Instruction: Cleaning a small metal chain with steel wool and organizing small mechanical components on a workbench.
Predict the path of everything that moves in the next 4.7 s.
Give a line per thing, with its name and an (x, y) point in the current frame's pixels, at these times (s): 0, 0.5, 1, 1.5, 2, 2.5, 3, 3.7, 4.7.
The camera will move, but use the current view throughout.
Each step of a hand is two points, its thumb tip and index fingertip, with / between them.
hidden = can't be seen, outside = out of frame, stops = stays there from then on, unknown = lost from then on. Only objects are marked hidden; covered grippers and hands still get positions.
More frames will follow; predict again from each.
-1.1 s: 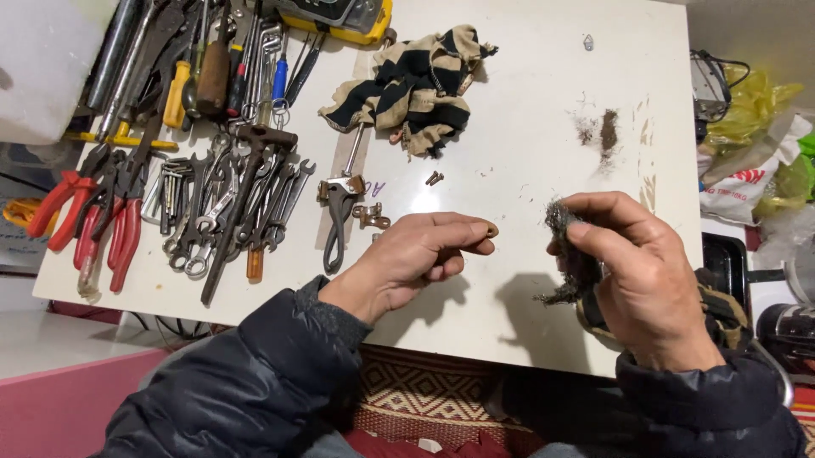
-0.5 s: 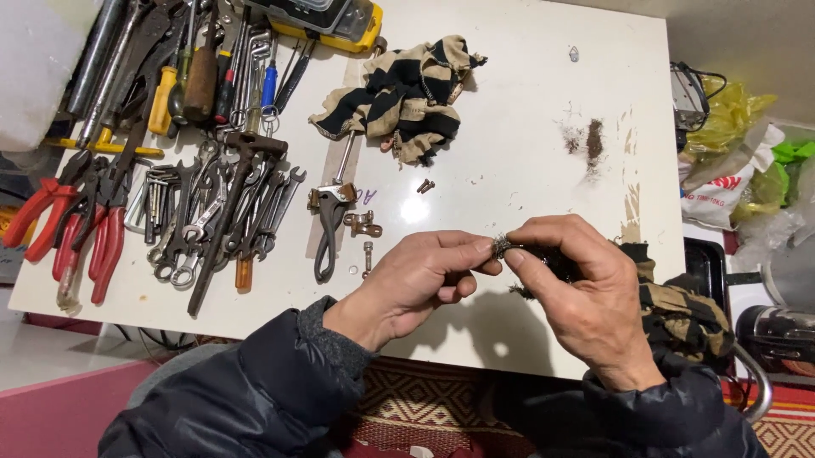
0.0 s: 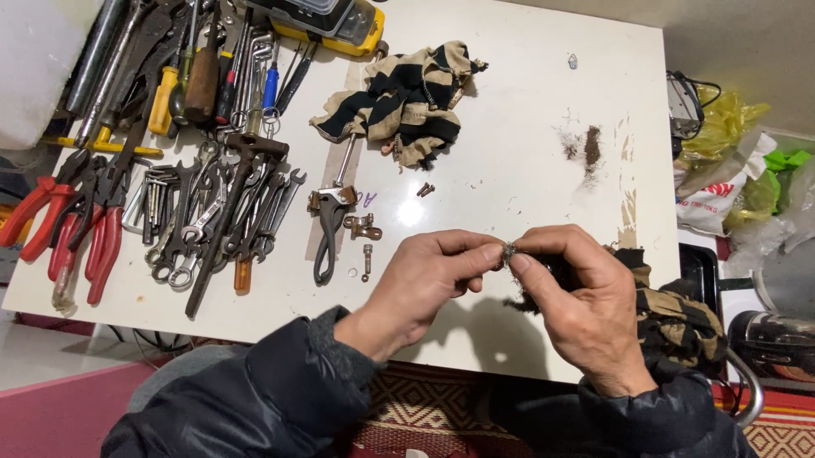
left hand: (501, 252)/(506, 248) (497, 259)/(502, 264) (496, 262)/(501, 264) (499, 258)/(505, 264) (500, 250)/(499, 265) (500, 250)/(503, 258) (501, 252)/(507, 257) (509, 249)/(514, 258) (502, 249)/(511, 241)
right hand: (519, 259)/(517, 251) (511, 271)/(512, 263) (514, 268)/(512, 254) (518, 256)/(515, 255) (541, 247)/(539, 241) (520, 271)/(515, 264) (520, 255)/(515, 248) (533, 257)/(529, 248) (527, 244)/(522, 234)

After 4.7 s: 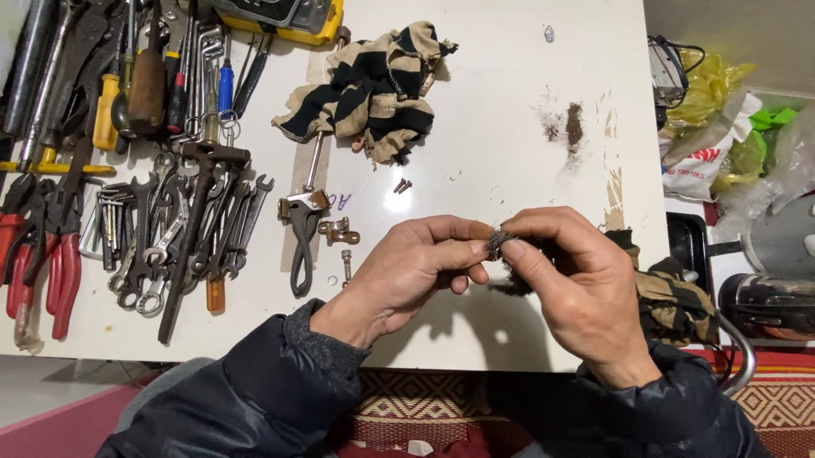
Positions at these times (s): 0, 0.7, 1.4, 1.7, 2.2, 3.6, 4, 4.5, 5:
dark steel wool wad: (525, 258) (529, 260) (531, 259) (532, 258) (541, 252) (541, 253) (542, 249) (545, 249) (548, 249)
small rusty metal nut: (492, 252) (488, 256) (488, 249) (488, 246) (486, 240) (493, 248) (490, 242) (490, 237) (485, 235)
right hand: (510, 246)/(504, 235) (506, 248)/(503, 246) (505, 247)/(502, 245) (505, 246)/(504, 244) (519, 239)/(515, 237) (517, 242)/(515, 242) (525, 235)/(522, 230) (531, 233)/(536, 223) (539, 232)/(538, 222)

